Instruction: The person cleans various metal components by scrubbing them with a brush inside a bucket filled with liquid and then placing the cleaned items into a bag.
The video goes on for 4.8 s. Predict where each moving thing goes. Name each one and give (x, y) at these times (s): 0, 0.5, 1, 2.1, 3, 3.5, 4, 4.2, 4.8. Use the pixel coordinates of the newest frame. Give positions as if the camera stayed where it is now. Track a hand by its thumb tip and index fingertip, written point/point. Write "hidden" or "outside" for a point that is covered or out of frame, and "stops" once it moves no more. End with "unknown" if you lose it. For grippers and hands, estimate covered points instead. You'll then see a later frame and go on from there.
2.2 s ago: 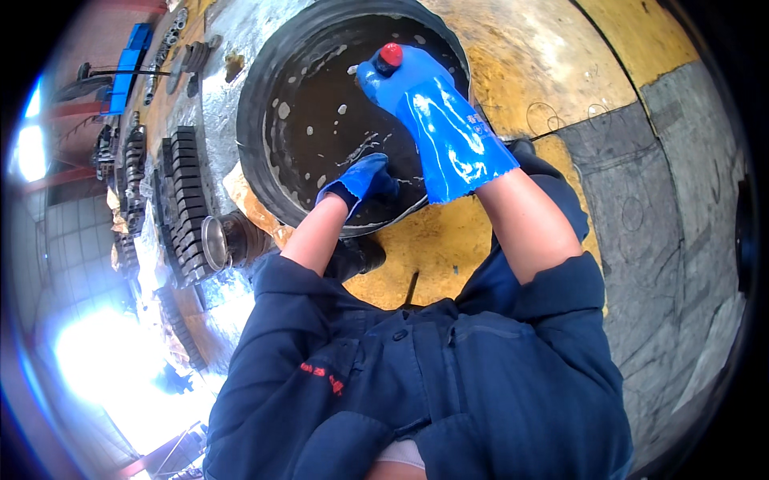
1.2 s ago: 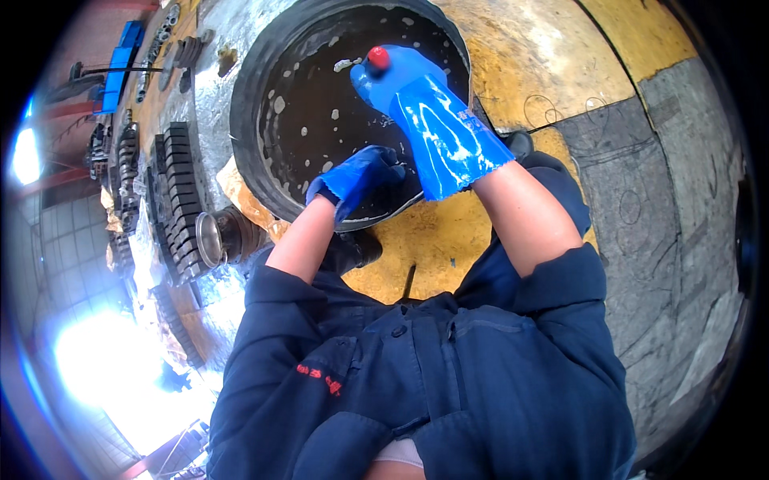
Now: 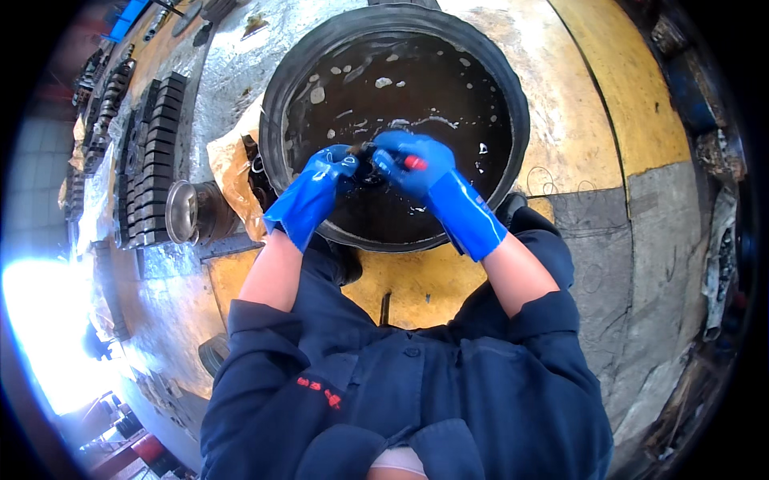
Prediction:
paintbrush with red-tipped black handle: (389, 157) (377, 160) (386, 149) (406, 155) (421, 154) (406, 157) (429, 142) (386, 147) (384, 144)
dark metal ring: (368, 169) (358, 165) (367, 160) (368, 150) (358, 133) (377, 155) (364, 149) stops
left hand: (356, 158)/(365, 155) (352, 159)/(358, 153) (361, 153)/(366, 149) (358, 153)/(358, 147) (347, 136)/(348, 131) (372, 153)/(376, 130) (358, 147)/(367, 146) stops
right hand: (379, 155)/(377, 148) (371, 154)/(374, 146) (378, 150)/(379, 143) (397, 157)/(398, 155) (406, 145)/(409, 154) (401, 166)/(403, 160) (413, 143)/(424, 145) (376, 149)/(378, 142) (379, 142)/(381, 135)

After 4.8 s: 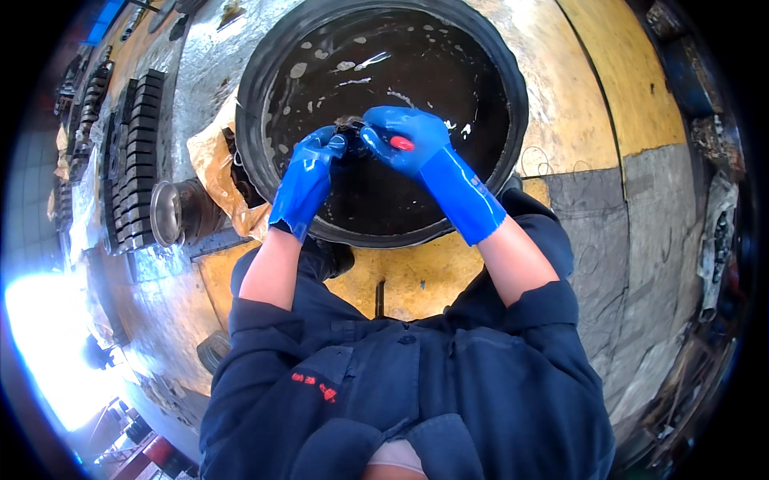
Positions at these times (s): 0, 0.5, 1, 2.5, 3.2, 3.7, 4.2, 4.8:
paintbrush with red-tipped black handle: (374, 133) (403, 141) (386, 142) (406, 138) (401, 143) (370, 141) (403, 139) (396, 136)
dark metal ring: (350, 140) (347, 129) (350, 132) (348, 120) (374, 157) (346, 142) (355, 127) (362, 136)
left hand: (347, 137)/(356, 131) (342, 128)/(347, 126) (345, 131)/(352, 129) (332, 123)/(342, 116) (368, 155)/(369, 143) (349, 137)/(361, 134) (349, 128)/(352, 124) (355, 137)/(354, 129)
right hand: (367, 131)/(370, 123) (400, 129)/(403, 139) (371, 143)/(381, 142) (391, 130)/(396, 141) (400, 148)/(408, 141) (365, 139)/(360, 131) (399, 126)/(397, 136) (386, 131)/(385, 135)

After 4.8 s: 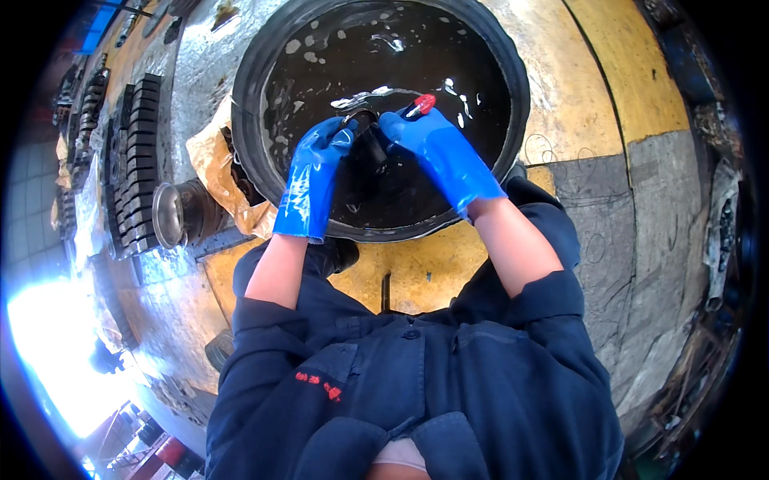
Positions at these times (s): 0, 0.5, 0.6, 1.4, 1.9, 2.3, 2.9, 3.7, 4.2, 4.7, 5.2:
paintbrush with red-tipped black handle: (394, 127) (385, 134) (389, 132) (427, 116) (385, 128) (403, 123) (400, 124) (405, 114) (429, 115) (409, 107) (413, 118)
dark metal ring: (359, 128) (358, 128) (355, 129) (365, 129) (346, 132) (360, 137) (371, 120) (337, 121) (346, 123) (355, 127) (349, 112)
left hand: (352, 130)/(351, 122) (349, 133)/(357, 129) (349, 132)/(355, 129) (352, 133)/(360, 124) (336, 127)/(351, 121) (336, 134)/(351, 130) (342, 122)/(351, 121) (327, 128)/(341, 122) (334, 127)/(345, 125) (351, 129)/(349, 125) (334, 117)/(333, 108)
right hand: (383, 122)/(383, 126) (375, 137)/(387, 135) (381, 133)/(394, 131) (423, 104)/(411, 112) (369, 128)/(370, 135) (387, 121)/(390, 116) (386, 130)/(396, 127) (384, 117)/(383, 114) (401, 111)/(400, 113) (397, 103)/(397, 111) (404, 107)/(403, 121)

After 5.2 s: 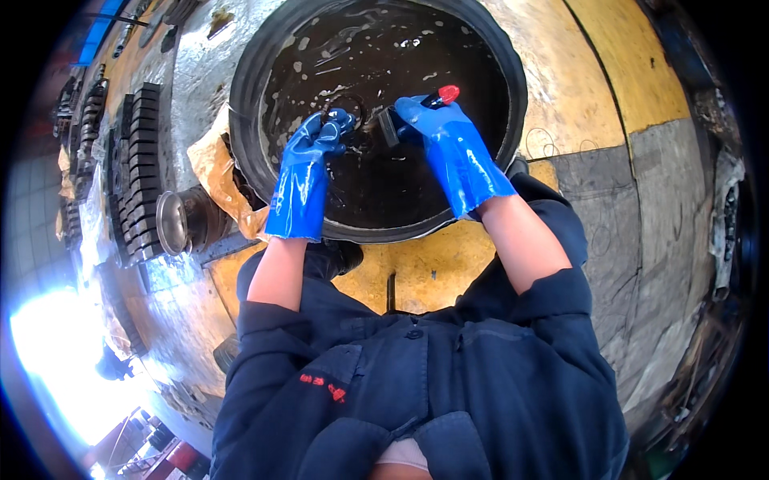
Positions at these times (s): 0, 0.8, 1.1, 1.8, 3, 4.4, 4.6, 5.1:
paintbrush with red-tipped black handle: (408, 116) (402, 143) (410, 108) (376, 133) (401, 111) (420, 98) (415, 98) (421, 95)
dark metal ring: (344, 114) (374, 156) (347, 137) (354, 133) (352, 138) (364, 112) (277, 130) hidden
left hand: (328, 120)/(327, 110) (370, 152)/(373, 138) (340, 132)/(345, 131) (352, 133)/(350, 131) (348, 140)/(343, 125) (352, 124)/(356, 123) (278, 125)/(285, 119) (205, 174)/(204, 173)
right hand: (399, 106)/(399, 120) (400, 150)/(397, 143) (391, 113)/(393, 112) (375, 139)/(381, 135) (392, 95)/(391, 104) (399, 91)/(401, 95) (396, 92)/(399, 92) (408, 91)/(408, 91)

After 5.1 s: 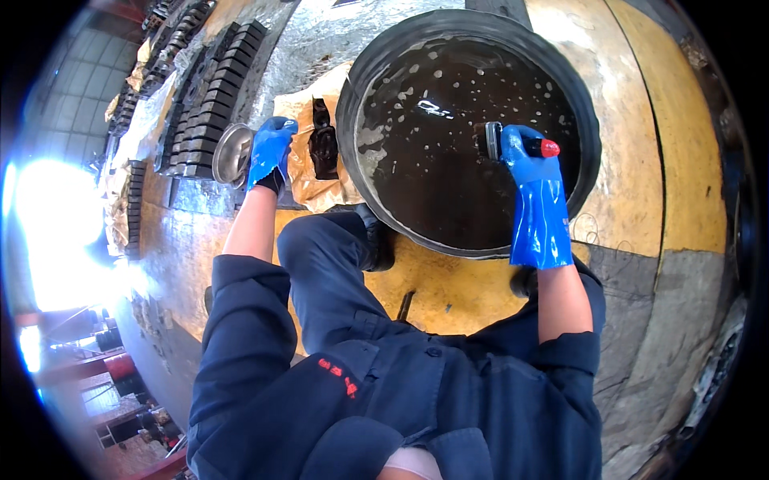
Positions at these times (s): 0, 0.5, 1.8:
paintbrush with red-tipped black handle: (514, 144) (524, 132) (553, 140)
left hand: (296, 122)/(294, 121) (445, 164)/(439, 136) (404, 196)/(416, 184)
right hand: (506, 136)/(506, 136) (518, 125)/(514, 128) (523, 121)/(517, 127)

